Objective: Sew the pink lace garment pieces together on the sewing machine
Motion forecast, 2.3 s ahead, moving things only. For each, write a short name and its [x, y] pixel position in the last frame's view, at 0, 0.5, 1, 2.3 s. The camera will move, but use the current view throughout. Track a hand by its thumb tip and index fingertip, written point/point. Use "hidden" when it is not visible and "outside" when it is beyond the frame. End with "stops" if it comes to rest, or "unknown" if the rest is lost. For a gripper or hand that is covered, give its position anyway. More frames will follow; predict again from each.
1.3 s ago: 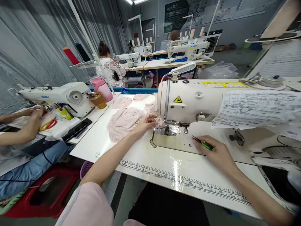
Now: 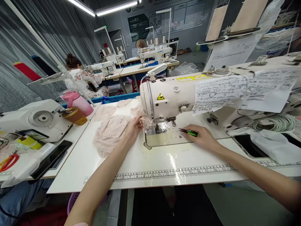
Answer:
green thread snips: [190, 132] [186, 134] [185, 137] [185, 137]
left hand: [140, 116]/[142, 117] [143, 120]/[140, 118] [150, 161]/[147, 153] [141, 167]/[141, 156]

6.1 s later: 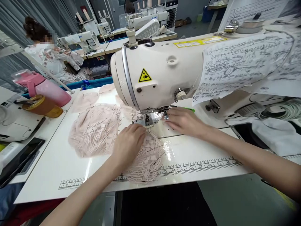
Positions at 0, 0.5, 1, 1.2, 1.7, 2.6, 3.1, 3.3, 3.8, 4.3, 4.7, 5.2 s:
pink lace garment piece: [146, 156] [147, 146] [146, 140] [146, 141] [147, 140] [143, 131] [141, 127] [142, 126] [140, 126] [146, 130] [147, 130] [148, 130]
left hand: [145, 135]/[146, 131] [149, 136]/[150, 125] [148, 131]/[149, 121] [149, 131]/[149, 121] [148, 131]/[149, 121] [146, 159]/[149, 156] [137, 144]/[140, 142] [148, 142]/[149, 138] [144, 135]/[145, 139] [142, 139]/[148, 125] [141, 138]/[148, 125] [146, 138]/[150, 124]
right hand: [167, 121]/[162, 121] [162, 124]/[152, 123] [161, 125]/[151, 120] [160, 125]/[151, 120] [160, 125]/[151, 120] [160, 133]/[159, 139] [156, 142]/[158, 140] [157, 138]/[158, 139] [155, 135]/[154, 137] [155, 133]/[153, 135] [154, 134]/[152, 136] [157, 130]/[154, 133]

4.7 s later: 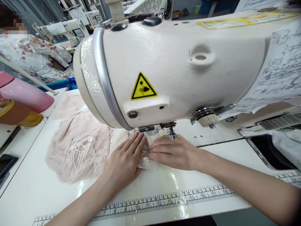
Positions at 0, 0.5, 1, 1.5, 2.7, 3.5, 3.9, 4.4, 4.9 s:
pink lace garment piece: [145, 148] [147, 148] [147, 148] [143, 150] [144, 143] [145, 142] [142, 141] [141, 138] [142, 138]
left hand: [138, 156]/[146, 139] [144, 155]/[149, 137] [145, 155]/[151, 139] [137, 155]/[146, 139] [141, 151]/[145, 134] [142, 148]/[147, 134] [136, 148]/[146, 137] [136, 150]/[144, 135] [138, 150]/[142, 134]
right hand: [155, 153]/[152, 155] [158, 148]/[154, 150] [157, 146]/[154, 150] [151, 151]/[148, 153] [157, 139]/[150, 140] [162, 133]/[153, 135] [156, 140]/[148, 139] [153, 143]/[146, 146] [154, 140]/[149, 144]

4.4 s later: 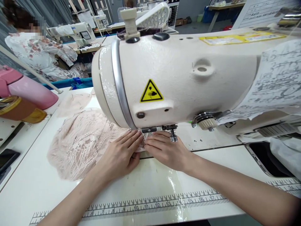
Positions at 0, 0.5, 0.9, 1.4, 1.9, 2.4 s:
left hand: [137, 151]/[145, 136] [139, 151]/[143, 135] [142, 151]/[144, 135] [144, 150]/[147, 135] [142, 149]/[148, 140] [137, 147]/[144, 138]
right hand: [153, 145]/[147, 147] [155, 142]/[149, 146] [158, 140]/[151, 142] [163, 135]/[156, 137] unknown

